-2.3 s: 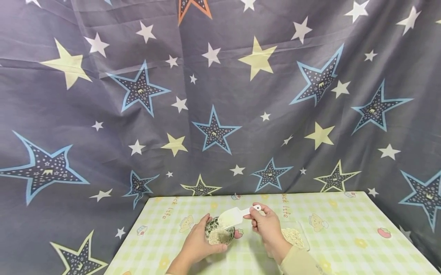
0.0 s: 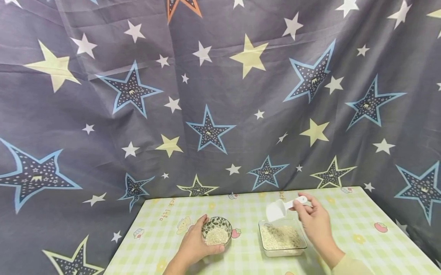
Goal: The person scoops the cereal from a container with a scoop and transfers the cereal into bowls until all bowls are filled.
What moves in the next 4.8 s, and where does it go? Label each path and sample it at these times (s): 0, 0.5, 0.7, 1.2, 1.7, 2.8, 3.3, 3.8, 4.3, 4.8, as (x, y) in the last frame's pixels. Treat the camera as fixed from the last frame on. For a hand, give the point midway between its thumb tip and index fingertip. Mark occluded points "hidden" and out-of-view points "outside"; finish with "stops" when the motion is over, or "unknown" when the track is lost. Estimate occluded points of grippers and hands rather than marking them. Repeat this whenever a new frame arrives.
left hand: (210, 228) (223, 224) (242, 228) (261, 234) stops
right hand: (288, 197) (302, 204) (298, 206) (297, 208) (297, 209) (291, 215) (299, 215) (301, 220) (305, 218) (305, 217)

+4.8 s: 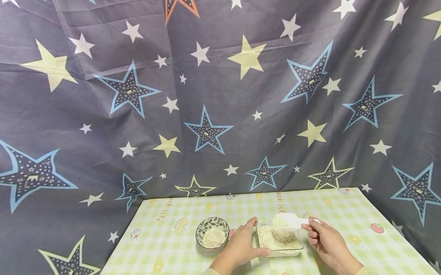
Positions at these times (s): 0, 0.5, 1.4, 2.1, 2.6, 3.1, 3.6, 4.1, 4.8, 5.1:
left hand: (257, 232) (252, 228) (207, 228) (206, 228) (206, 227) (206, 228) (207, 228) (207, 228) (211, 227) (239, 230)
right hand: (302, 218) (300, 216) (271, 201) (239, 197) (230, 197) (220, 197) (213, 207) (243, 196) (304, 205) (298, 211)

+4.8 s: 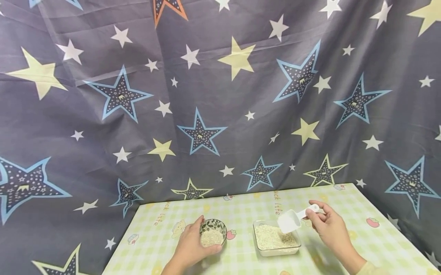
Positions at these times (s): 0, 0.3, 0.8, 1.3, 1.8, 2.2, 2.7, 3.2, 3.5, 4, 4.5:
left hand: (208, 229) (236, 231) (254, 230) stops
right hand: (300, 204) (293, 210) (295, 214) (294, 219) (288, 222) (292, 222) (298, 219) (299, 214) (300, 211) (281, 205) (253, 201)

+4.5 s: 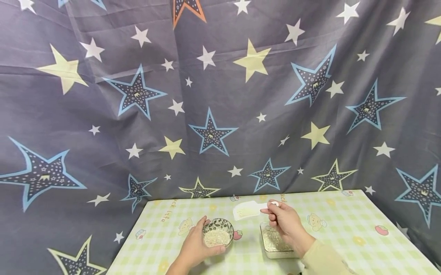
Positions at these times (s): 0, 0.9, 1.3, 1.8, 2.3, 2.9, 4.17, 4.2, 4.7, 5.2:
right hand: (261, 202) (233, 200) (228, 209) (242, 201) (293, 197) (303, 207) (294, 218) (294, 218) (294, 224) (301, 223)

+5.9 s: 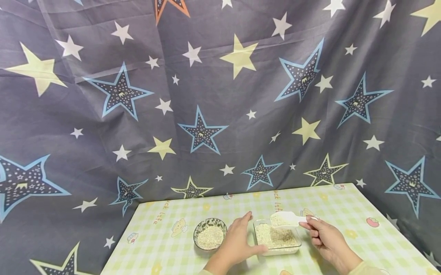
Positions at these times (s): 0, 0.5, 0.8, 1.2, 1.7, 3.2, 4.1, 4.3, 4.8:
left hand: (252, 227) (211, 225) (205, 229) (203, 229) (203, 229) (203, 230) (204, 229) (204, 229) (215, 228)
right hand: (298, 216) (297, 210) (286, 205) (269, 202) (247, 202) (218, 211) (290, 202) (297, 205) (296, 208)

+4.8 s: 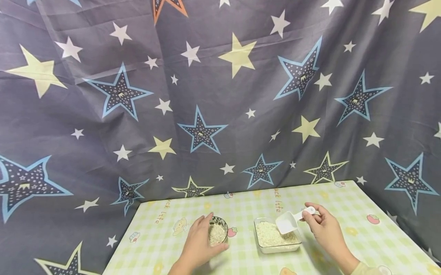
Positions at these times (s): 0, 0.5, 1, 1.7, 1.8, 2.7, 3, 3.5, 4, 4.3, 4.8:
left hand: (216, 226) (254, 230) (255, 228) (254, 228) (254, 228) (255, 228) (255, 228) (255, 228) (255, 228) (255, 228) (228, 222)
right hand: (296, 206) (291, 206) (288, 207) (288, 210) (288, 210) (283, 217) (283, 216) (289, 216) (294, 217) (294, 215) (298, 209)

